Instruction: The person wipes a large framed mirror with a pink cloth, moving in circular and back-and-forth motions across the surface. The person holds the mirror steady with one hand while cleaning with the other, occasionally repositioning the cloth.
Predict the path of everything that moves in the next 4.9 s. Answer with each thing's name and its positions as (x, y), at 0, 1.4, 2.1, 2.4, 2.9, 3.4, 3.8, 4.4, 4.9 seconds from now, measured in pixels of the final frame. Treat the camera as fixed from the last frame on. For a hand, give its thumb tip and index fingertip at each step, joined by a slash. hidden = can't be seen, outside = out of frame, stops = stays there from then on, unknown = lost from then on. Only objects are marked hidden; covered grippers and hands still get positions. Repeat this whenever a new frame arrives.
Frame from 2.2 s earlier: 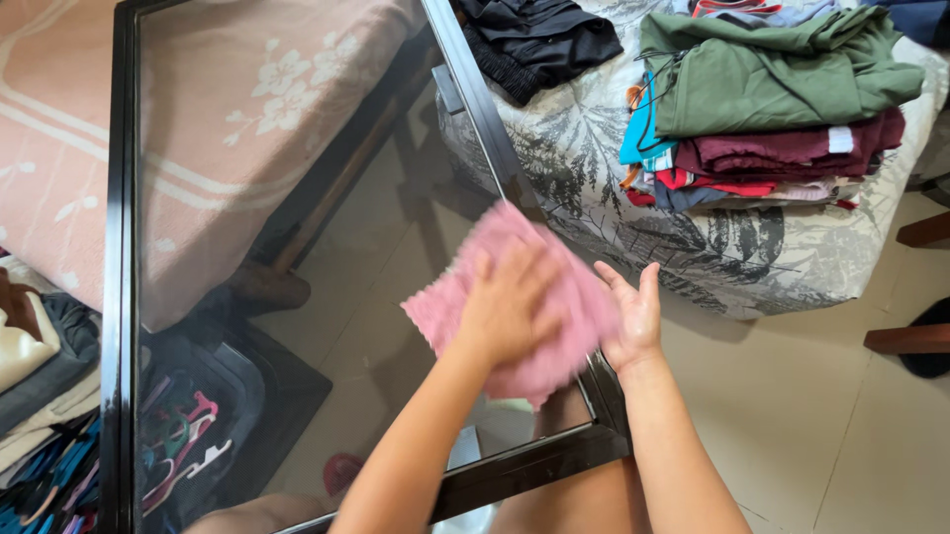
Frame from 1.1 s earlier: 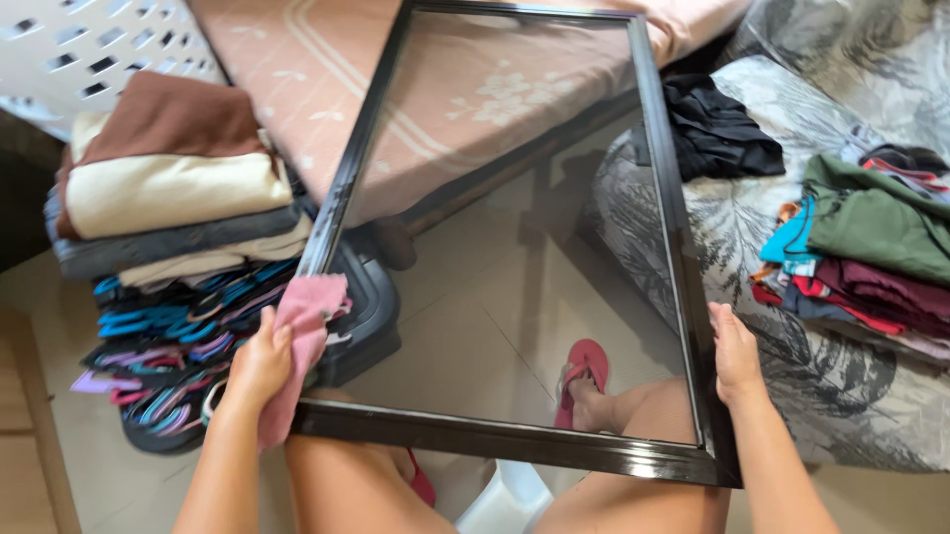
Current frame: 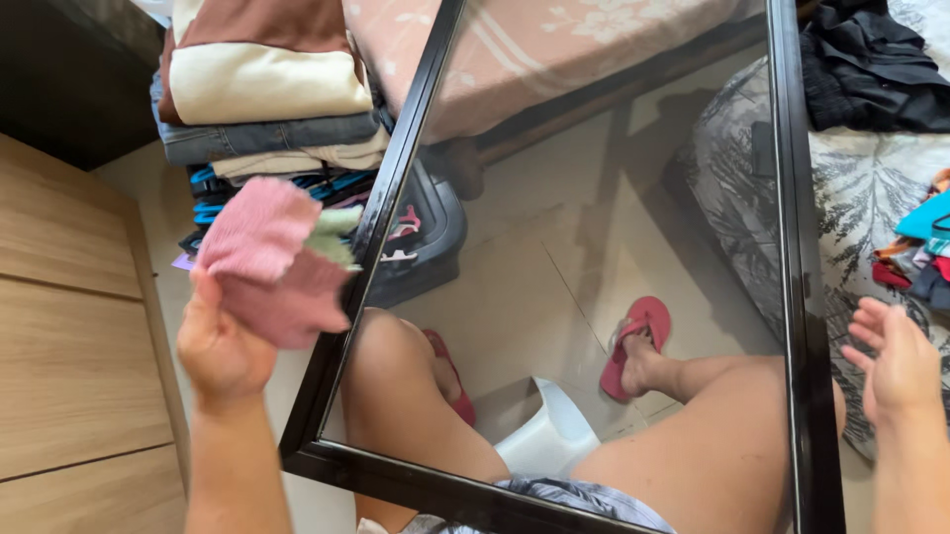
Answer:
large black-framed glass pane (mirror): (579, 230) (602, 151) (610, 164) (608, 157) (614, 162) (597, 156) (614, 152) (592, 162) (609, 164)
pink cleaning cloth: (272, 264) (731, 349) (716, 385) (718, 286) (682, 350) (653, 184) (640, 341) (607, 162) (581, 352)
left hand: (189, 274)/(238, 229) (783, 386)/(798, 330) (755, 428)/(778, 377) (749, 301)/(775, 264) (720, 411)/(741, 344) (694, 206)/(693, 156) (676, 379)/(682, 317) (644, 181)/(639, 134) (613, 392)/(625, 329)
right hand: (900, 312)/(869, 305) (844, 298)/(776, 299) (856, 274)/(799, 276) (876, 266)/(785, 261) (818, 245)/(772, 259) (823, 243)/(774, 257) (830, 247)/(761, 274) (833, 246)/(766, 272) (849, 248)/(778, 268)

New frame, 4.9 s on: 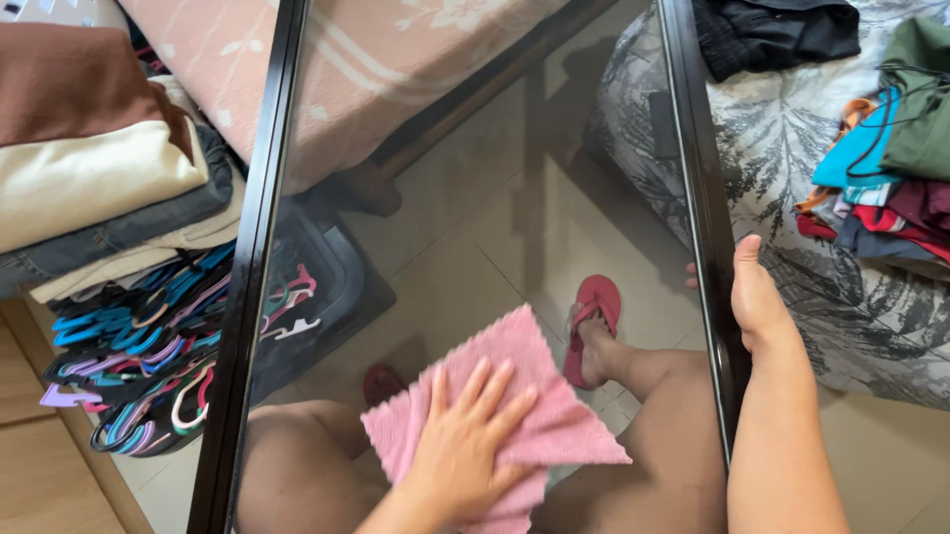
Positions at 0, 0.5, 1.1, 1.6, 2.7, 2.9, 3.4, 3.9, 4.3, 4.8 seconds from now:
pink cleaning cloth: (490, 420) (439, 191) (406, 342) (377, 239) (280, 349) (252, 429) (289, 232) (262, 390) (300, 207) (327, 385)
left hand: (531, 458)/(532, 384) (483, 199)/(461, 150) (451, 347)/(434, 282) (413, 249)/(389, 201) (313, 348)/(288, 302) (289, 415)/(246, 367) (314, 225)/(273, 185) (292, 372)/(247, 325) (334, 192)/(287, 161) (373, 371)/(336, 321)

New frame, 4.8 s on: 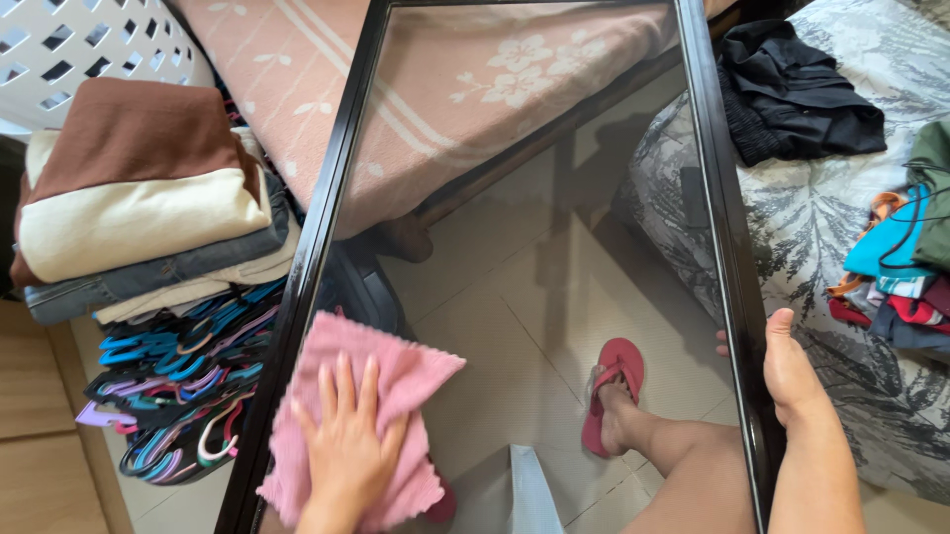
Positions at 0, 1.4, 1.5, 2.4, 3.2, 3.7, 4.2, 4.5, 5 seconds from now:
large black-framed glass pane (mirror): (520, 237) (501, 247) (501, 250) (504, 243) (507, 241) (513, 241) (506, 234) (515, 238) (520, 236)
pink cleaning cloth: (356, 420) (447, 258) (445, 274) (493, 260) (540, 265) (565, 436) (589, 254) (603, 301) (652, 387)
left hand: (401, 409)/(370, 356) (484, 240)/(449, 204) (487, 266)/(455, 228) (537, 263)/(509, 217) (579, 274)/(562, 220) (613, 474)/(600, 400) (634, 267)/(621, 214) (651, 325)/(635, 266) (704, 408)/(706, 340)
right hand: (786, 308)/(723, 327) (759, 310)/(705, 338) (761, 311)/(705, 339) (760, 307)/(705, 328) (762, 310)/(723, 316) (758, 310)/(724, 315) (749, 308)/(710, 313) (755, 307)/(712, 312) (756, 306)/(702, 310)

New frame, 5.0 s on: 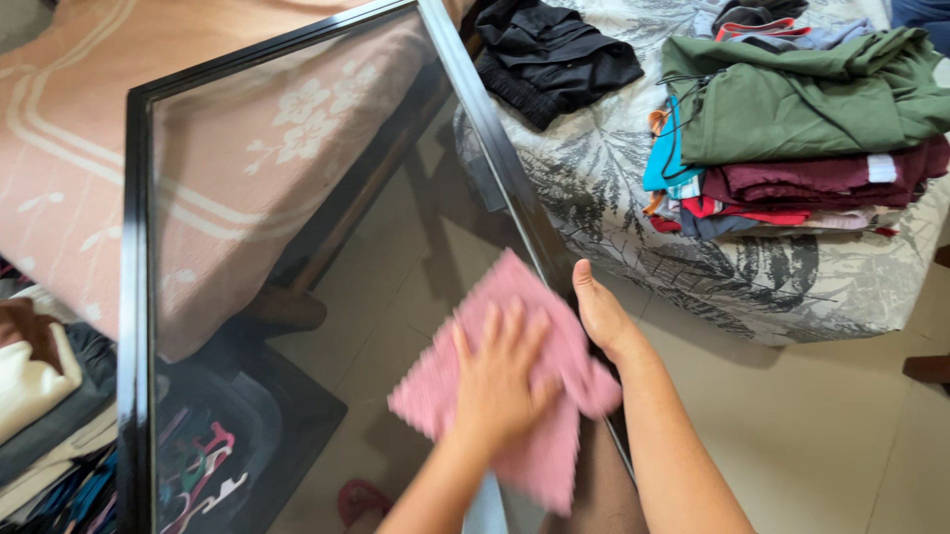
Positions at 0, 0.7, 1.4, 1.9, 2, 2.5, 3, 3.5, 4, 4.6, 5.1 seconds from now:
large black-framed glass pane (mirror): (344, 282) (360, 276) (352, 273) (341, 283) (348, 286) (326, 300) (335, 297) (327, 305) (338, 318) (334, 303) (299, 327)
pink cleaning cloth: (508, 378) (549, 419) (525, 330) (507, 259) (514, 278) (516, 331) (500, 227) (491, 394) (453, 314) (412, 267) (352, 486)
left hand: (558, 379)/(540, 316) (611, 442)/(584, 374) (579, 346)/(566, 290) (561, 258)/(542, 206) (570, 289)/(552, 232) (208, 440)/(160, 413) (159, 481)/(122, 466) (170, 472)/(137, 455) (173, 472)/(140, 457) (171, 477)/(139, 460) (165, 477)/(145, 458)
right hand: (584, 263)/(556, 278) (604, 255)/(555, 274) (611, 254)/(556, 275) (607, 265)/(579, 276) (610, 261)/(597, 255) (513, 376)/(518, 315) (475, 249)/(490, 196) (466, 418)/(453, 359) (422, 343)/(420, 287) (384, 282)/(389, 233) outside/(311, 470)

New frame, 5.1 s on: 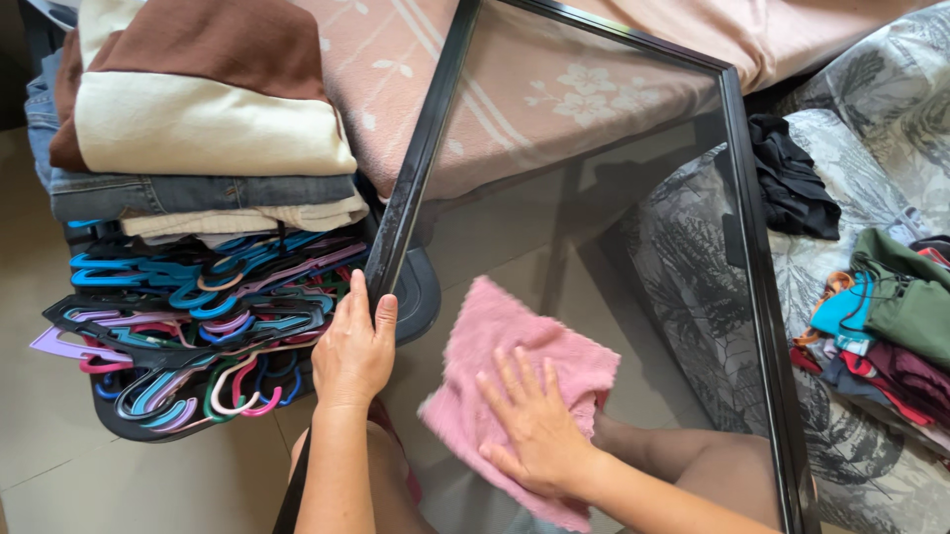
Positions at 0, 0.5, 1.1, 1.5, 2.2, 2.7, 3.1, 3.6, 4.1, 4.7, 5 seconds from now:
large black-framed glass pane (mirror): (572, 245) (571, 247) (575, 242) (576, 245) (593, 243) (591, 244) (587, 246) (589, 245) (584, 247) (583, 230) (586, 235)
pink cleaning cloth: (520, 398) (531, 231) (424, 327) (434, 286) (462, 244) (486, 358) (532, 256) (581, 368) (589, 315) (639, 254) (625, 332)
left hand: (389, 298)/(353, 272) (386, 295)/(350, 272) (297, 302)/(329, 282) (319, 299)/(325, 281) (318, 296)/(318, 280) (317, 293)/(312, 279) (324, 290)/(309, 279) (330, 288)/(312, 275) (327, 283)/(308, 272) stops
right hand: (489, 437)/(488, 365) (496, 233)/(524, 198) (387, 359)/(376, 293) (390, 303)/(403, 248) (425, 254)/(450, 207) (470, 387)/(459, 328) (502, 264)/(527, 219) (563, 387)/(550, 334) (564, 324)/(578, 281) (610, 257)/(632, 217) (595, 347)/(611, 296)

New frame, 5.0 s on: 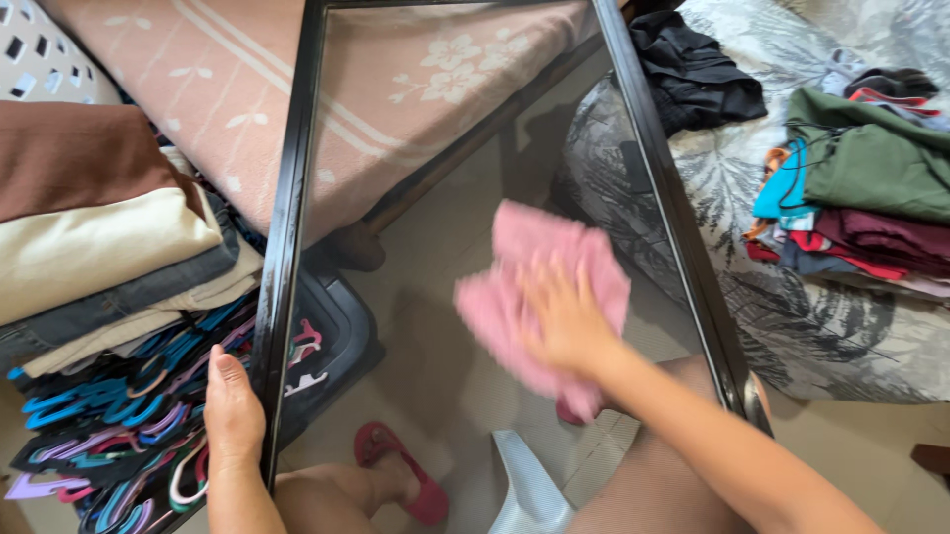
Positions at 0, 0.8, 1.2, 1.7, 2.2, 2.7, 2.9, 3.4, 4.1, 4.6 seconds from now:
large black-framed glass pane (mirror): (475, 220) (466, 214) (471, 214) (472, 222) (462, 217) (470, 233) (469, 226) (463, 224) (460, 233) (466, 235)
pink cleaning cloth: (546, 301) (617, 204) (674, 358) (624, 210) (710, 497) (639, 272) (633, 228) (575, 402) (499, 404) (463, 210)
left hand: (223, 353)/(215, 345) (226, 351)/(207, 344) (229, 348)/(213, 343) (233, 346)/(212, 343) (229, 335)/(213, 327) (234, 344)/(220, 333) (235, 353)/(225, 341) (234, 354)/(225, 339) (231, 358)/(226, 342) (245, 364)/(234, 346)
right hand: (522, 325)/(522, 270) (589, 218)/(609, 170) (634, 369)/(667, 303) (607, 222)/(631, 174) (705, 529)/(713, 458) (615, 268)/(633, 220) (588, 221)/(623, 179) (546, 425)/(527, 357) (467, 433)/(468, 366) (429, 223)/(437, 176)

